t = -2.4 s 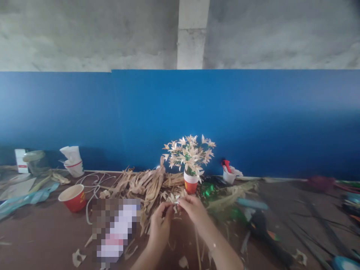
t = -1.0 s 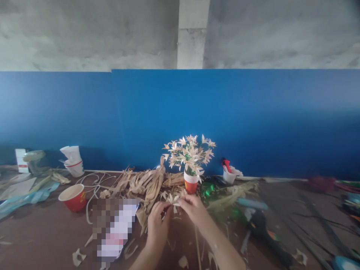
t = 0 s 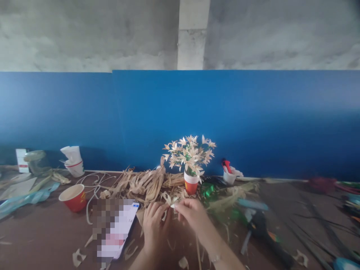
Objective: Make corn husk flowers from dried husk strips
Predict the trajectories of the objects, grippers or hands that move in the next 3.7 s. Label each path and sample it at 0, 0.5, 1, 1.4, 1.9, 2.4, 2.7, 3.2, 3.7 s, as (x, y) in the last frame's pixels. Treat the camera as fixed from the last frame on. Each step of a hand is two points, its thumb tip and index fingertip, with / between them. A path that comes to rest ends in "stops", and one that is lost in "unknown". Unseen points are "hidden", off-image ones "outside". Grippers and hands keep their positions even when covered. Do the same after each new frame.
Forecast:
small corn husk flower: (172, 202) (170, 202) (170, 206) (177, 207) (178, 212) (178, 213) (178, 215) (176, 215) (175, 214)
left hand: (169, 209)/(171, 208) (165, 209)/(168, 209) (168, 210)/(170, 210) (177, 212)/(177, 216) (176, 217)/(176, 217) (178, 216)/(175, 219) (178, 216)/(175, 220) (178, 218)/(175, 222) (176, 215)/(175, 218)
right hand: (173, 203)/(176, 214) (172, 205)/(173, 219) (176, 207)/(176, 210) (183, 210)/(182, 213) (183, 213)/(183, 216) (182, 213)/(182, 216) (180, 214)/(182, 217) stops

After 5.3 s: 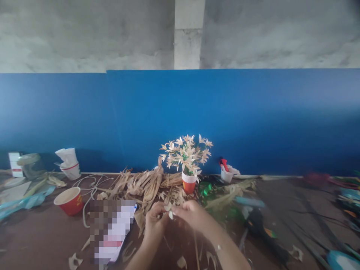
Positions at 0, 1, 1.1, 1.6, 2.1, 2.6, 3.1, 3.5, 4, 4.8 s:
small corn husk flower: (170, 211) (173, 203) (172, 203) (170, 205) (172, 205) (176, 212) (180, 217) (181, 218) (180, 218) (172, 212)
left hand: (171, 211)/(169, 217) (175, 211)/(174, 209) (174, 210)/(173, 207) (169, 211)/(170, 212) (169, 211)/(170, 212) (175, 218)/(177, 221) (177, 219)/(179, 223) (177, 219)/(179, 223) (177, 219)/(177, 224) (173, 213)/(170, 217)
right hand: (172, 207)/(179, 221) (176, 204)/(176, 208) (176, 204)/(176, 208) (174, 208)/(173, 208) (175, 209)/(177, 212) (183, 213)/(173, 212) (186, 214)/(183, 215) (184, 214)/(183, 215) (184, 215)/(183, 215) (175, 212)/(177, 213)

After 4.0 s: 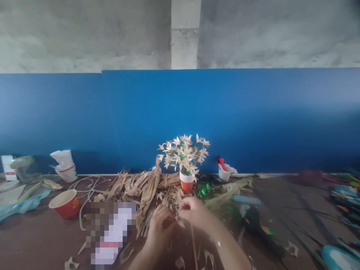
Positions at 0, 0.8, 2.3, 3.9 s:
small corn husk flower: (178, 218) (170, 212) hidden hidden
left hand: (175, 219)/(176, 224) (171, 213)/(168, 217) (153, 197)/(155, 201) (140, 209)/(138, 208)
right hand: (182, 214)/(180, 215) (173, 212)/(175, 213) (195, 196)/(188, 194) (201, 210)/(197, 207)

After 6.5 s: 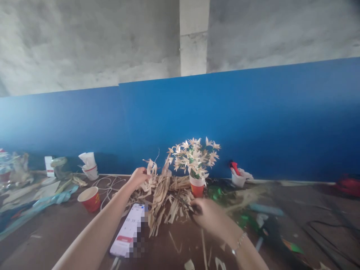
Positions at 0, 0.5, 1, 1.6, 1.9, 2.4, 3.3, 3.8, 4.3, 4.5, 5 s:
wide dried corn husk strip: (151, 170) (159, 176) (163, 188) (178, 199) (175, 206) (166, 206) (168, 207) (167, 206) (169, 207) stops
dark-handled scissors: (195, 208) (196, 207) (196, 204) (187, 208) (187, 209) (190, 221) (197, 247) (200, 251) (202, 250) (204, 250) (207, 253)
left hand: (149, 177)/(149, 176) (154, 178)/(153, 172) (171, 205)/(170, 208) (181, 209)/(177, 208) (182, 210)/(180, 215) (170, 203)/(166, 210) (172, 205)/(168, 213) (173, 205)/(169, 215) (173, 206)/(170, 214) (174, 207)/(171, 215) (175, 209)/(173, 216)
right hand: (198, 216)/(191, 211) (200, 213)/(194, 208) (199, 211)/(195, 205) (186, 216)/(183, 206) (188, 217)/(183, 208) (183, 236)/(183, 231) (182, 237)/(184, 241) (183, 239)/(184, 243) (184, 245)/(186, 247) (187, 243)/(189, 247) (189, 241)/(192, 253)

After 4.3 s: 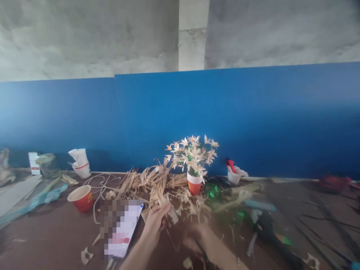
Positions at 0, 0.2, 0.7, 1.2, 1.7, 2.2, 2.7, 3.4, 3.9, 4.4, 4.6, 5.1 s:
dark-handled scissors: (200, 246) (202, 246) (205, 249) (207, 252) (206, 253) (205, 253) (205, 251) (203, 246) (203, 246) (202, 245) (202, 245) (212, 246)
right hand: (182, 242)/(184, 244) (185, 240)/(186, 244) (187, 239)/(190, 250) (189, 239)/(193, 254) (189, 252)/(189, 252) (189, 253)/(189, 254) (189, 247)/(191, 254) (187, 238)/(189, 247) (189, 234)/(190, 246) (186, 233)/(189, 248) (186, 235)/(190, 246) (193, 244)/(195, 246)

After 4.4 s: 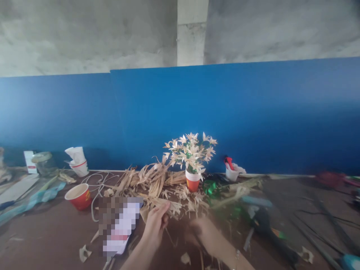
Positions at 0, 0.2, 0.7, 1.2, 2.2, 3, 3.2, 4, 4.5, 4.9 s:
dark-handled scissors: (200, 241) (199, 240) (209, 242) (210, 241) (212, 244) (213, 244) (213, 244) (208, 244) (203, 236) (201, 242)
left hand: (170, 202)/(165, 212) (170, 201)/(165, 210) (169, 201)/(164, 208) (170, 201)/(165, 208) (173, 208)/(169, 212) (174, 207)/(170, 214) (174, 207)/(169, 214) (168, 201)/(166, 204) (169, 204)/(168, 207) (165, 201)/(164, 202)
right hand: (184, 229)/(187, 243) (184, 231)/(188, 242) (191, 239)/(193, 241) (192, 241)/(194, 243) (194, 245)/(194, 246) (195, 246)/(195, 245) (195, 245)/(196, 245) (188, 242)/(189, 241) (184, 229)/(185, 227) (182, 235)/(184, 235)

